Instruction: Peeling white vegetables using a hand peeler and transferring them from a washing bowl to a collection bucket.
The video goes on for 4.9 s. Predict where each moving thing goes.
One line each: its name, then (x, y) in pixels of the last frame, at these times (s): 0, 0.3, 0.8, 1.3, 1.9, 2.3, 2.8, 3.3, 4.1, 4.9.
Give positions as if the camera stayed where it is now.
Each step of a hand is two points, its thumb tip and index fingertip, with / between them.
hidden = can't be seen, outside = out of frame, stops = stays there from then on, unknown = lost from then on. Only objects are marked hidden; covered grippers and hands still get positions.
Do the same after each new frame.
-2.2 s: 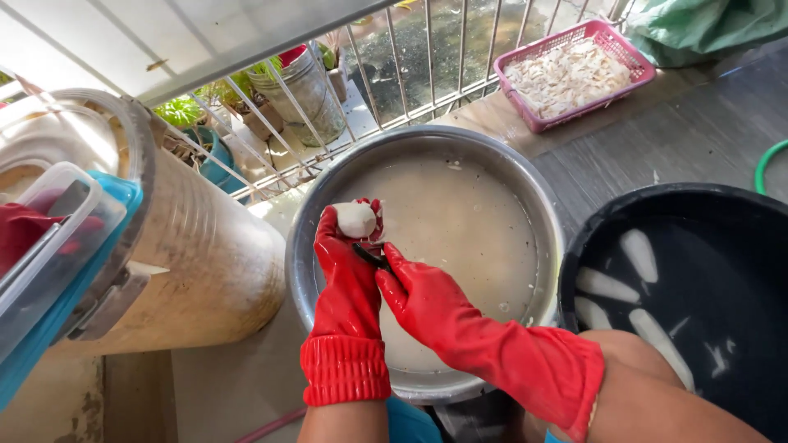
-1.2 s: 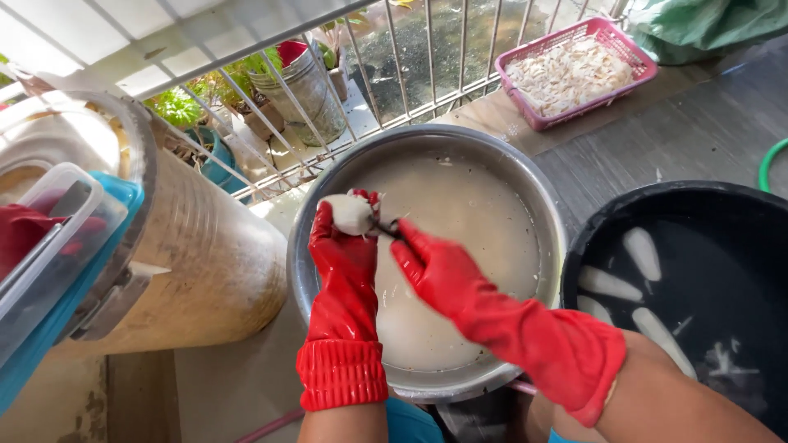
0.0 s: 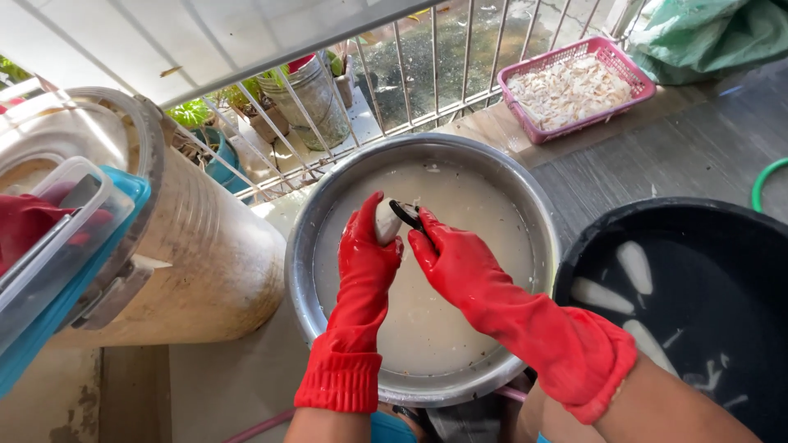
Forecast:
black hand peeler: (406, 214) (407, 203) (409, 199) (407, 208) (453, 209) (450, 214) (451, 211) (445, 208) (403, 258) (381, 278)
short white vegetable: (387, 221) (392, 216) (393, 221) (398, 238) (350, 294) (425, 342) (426, 294) (418, 320) (397, 252) (368, 255)
left hand: (401, 243)/(378, 196) (404, 239)/(379, 195) (407, 215)/(378, 207) (397, 226)/(397, 229) (358, 305)/(346, 299) (422, 358)/(417, 348) (432, 287)/(441, 290) (421, 313)/(420, 310) (378, 240)/(399, 242) (346, 241)/(368, 239)
right hand: (414, 234)/(421, 212) (414, 224)/(424, 201) (412, 211)/(419, 204) (411, 223)/(411, 216) (466, 236)/(459, 198) (471, 242)/(457, 200) (471, 235)/(457, 203) (464, 232)/(448, 201) (417, 277)/(416, 252) (394, 301)/(388, 266)

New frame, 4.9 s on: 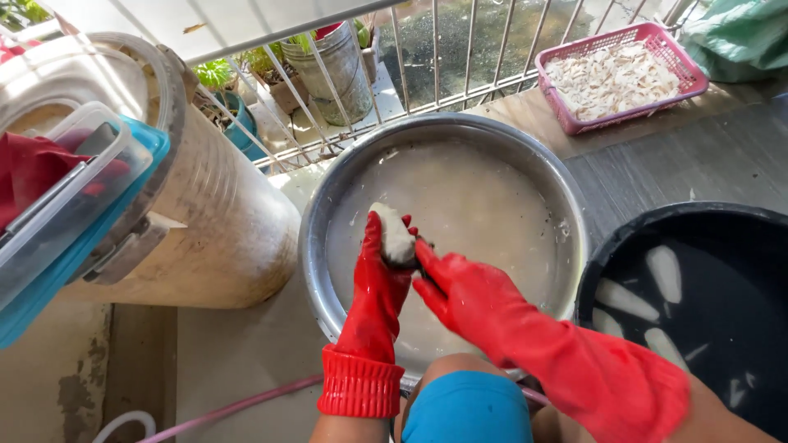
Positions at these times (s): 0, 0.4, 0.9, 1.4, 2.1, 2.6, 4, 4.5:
black hand peeler: (406, 258) (464, 226) (473, 220) (466, 215) (442, 271) (465, 230) (469, 202) (474, 183)
short white vegetable: (393, 234) (401, 247) (438, 323) (440, 240) (399, 206) (447, 301) hidden hidden
left hand: (372, 217)/(393, 217) (400, 238)/(399, 233) (447, 333)/(432, 319) (423, 239)/(434, 230) (379, 212)/(388, 202) (460, 295)/(459, 296) (462, 334)/(460, 303) (472, 331)/(472, 317)
right hand: (419, 284)/(414, 247) (476, 247)/(476, 210) (490, 246)/(484, 203) (478, 234)/(478, 206) (453, 286)/(454, 262) (482, 254)/(480, 217) (498, 241)/(485, 186) (492, 212)/(488, 172)

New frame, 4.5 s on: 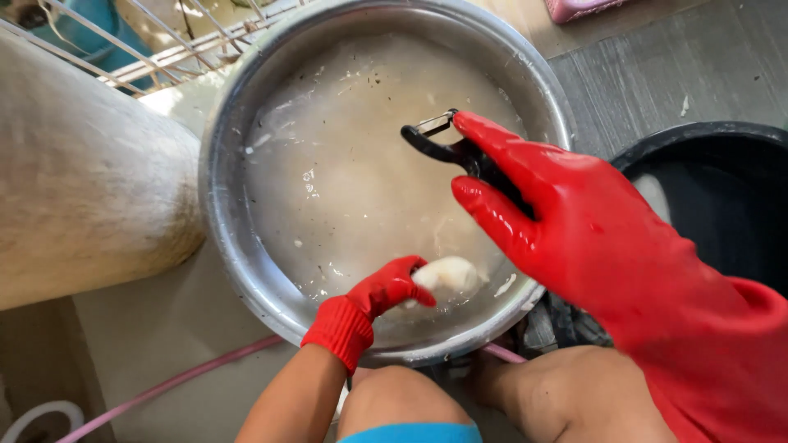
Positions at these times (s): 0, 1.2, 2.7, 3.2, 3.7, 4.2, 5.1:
black hand peeler: (440, 140) (321, 214) (304, 206) (306, 275) (294, 272) (287, 231) (320, 299)
long curved white vegetable: (445, 277) (283, 220) (301, 235) (259, 217) (266, 219) (281, 214) (248, 236)
left hand: (433, 303)/(433, 278) (296, 184)/(339, 161) (248, 215)/(287, 177) (213, 227)/(234, 169) (230, 231)/(266, 197) (236, 212)/(283, 184) (172, 226)/(235, 200)
right hand: (468, 194)/(462, 117) (336, 260)/(349, 190) (316, 263)/(334, 195) (314, 319)/(311, 249) (308, 310)/(302, 240) (313, 279)/(304, 207) (340, 332)/(329, 269)

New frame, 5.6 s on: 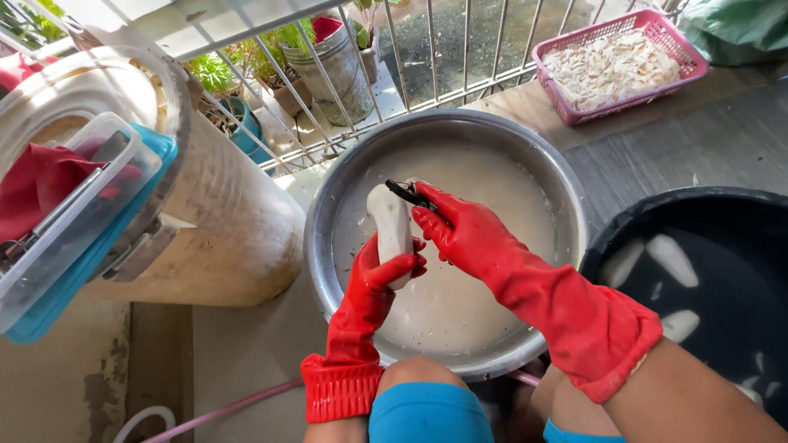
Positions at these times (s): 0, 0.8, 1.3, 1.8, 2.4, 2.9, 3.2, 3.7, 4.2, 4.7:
black hand peeler: (408, 193) (392, 206) (378, 260) (384, 224) (395, 228) (400, 204) (396, 237) (403, 197) (390, 244) (382, 248)
long curved white vegetable: (393, 234) (377, 213) (349, 220) (358, 227) (368, 229) (384, 219) (380, 221) (387, 215) (366, 218) (370, 213)
left hand: (417, 257)/(408, 228) (428, 246)/(374, 202) (387, 253)/(368, 222) (410, 264)/(376, 215) (399, 247)/(362, 216) (398, 248)/(364, 216) (395, 257)/(361, 219) (393, 251)/(367, 213) (388, 252)/(351, 223) (392, 250)/(354, 218)
right hand: (420, 212)/(420, 188) (400, 236)/(406, 197) (392, 285)/(389, 251) (397, 250)/(399, 214) (409, 251)/(405, 220) (406, 232)/(415, 195) (400, 256)/(409, 220) (402, 222)/(418, 190) (395, 262)/(401, 238) (388, 271)/(385, 237)

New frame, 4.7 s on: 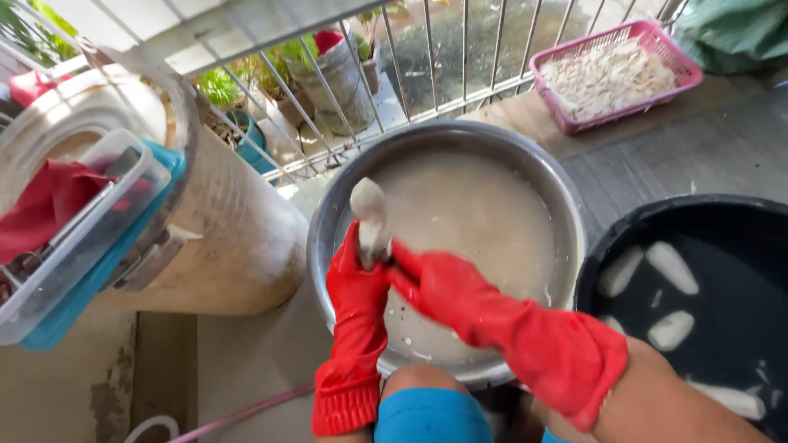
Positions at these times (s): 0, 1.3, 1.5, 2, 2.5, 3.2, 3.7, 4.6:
black hand peeler: (382, 255) (416, 215) (418, 203) (388, 226) (375, 255) (385, 237) (378, 246) (380, 237)
long curved white vegetable: (371, 220) (399, 263) (373, 266) (370, 250) (365, 232) (374, 250) (368, 244) (363, 255)
left hand: (393, 256)/(355, 226) (420, 292)/(393, 261) (397, 274)/(379, 258) (372, 249)/(353, 234) (378, 257)/(339, 227) (368, 249)/(358, 230) (359, 247)/(354, 234) (351, 245)/(382, 253)
right hand: (387, 277)/(385, 244) (426, 221)/(426, 224) (419, 215)/(430, 201) (395, 244)/(400, 223) (385, 276)/(391, 253) (388, 257)/(392, 231) (382, 266)/(386, 249) (384, 265)/(390, 238)

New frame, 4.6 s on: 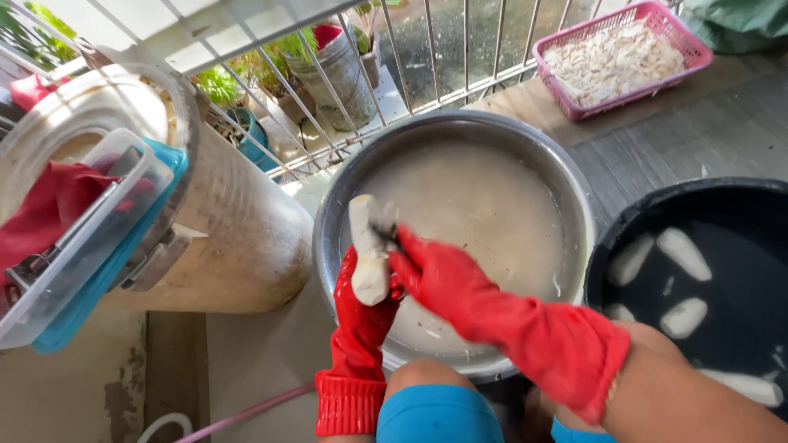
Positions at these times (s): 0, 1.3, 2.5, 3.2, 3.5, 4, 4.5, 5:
black hand peeler: (385, 231) (379, 257) (398, 235) (394, 230) (401, 213) (380, 241) (410, 246) (462, 220)
long curved white vegetable: (368, 250) (363, 240) (376, 246) (375, 241) (380, 267) (380, 256) (362, 256) (399, 286)
left hand: (356, 240)/(388, 248) (354, 245)/(346, 225) (401, 251)/(365, 223) (391, 252)/(352, 220) (385, 260)/(378, 240) (342, 239)/(377, 234) (344, 249)/(374, 241) (414, 303)/(383, 285)
right hand: (390, 260)/(395, 232) (394, 280)/(396, 254) (413, 259)/(406, 240) (408, 257)/(405, 231) (414, 238)/(410, 205) (392, 259)/(397, 241) (424, 267)/(419, 244) (480, 246)/(478, 206)

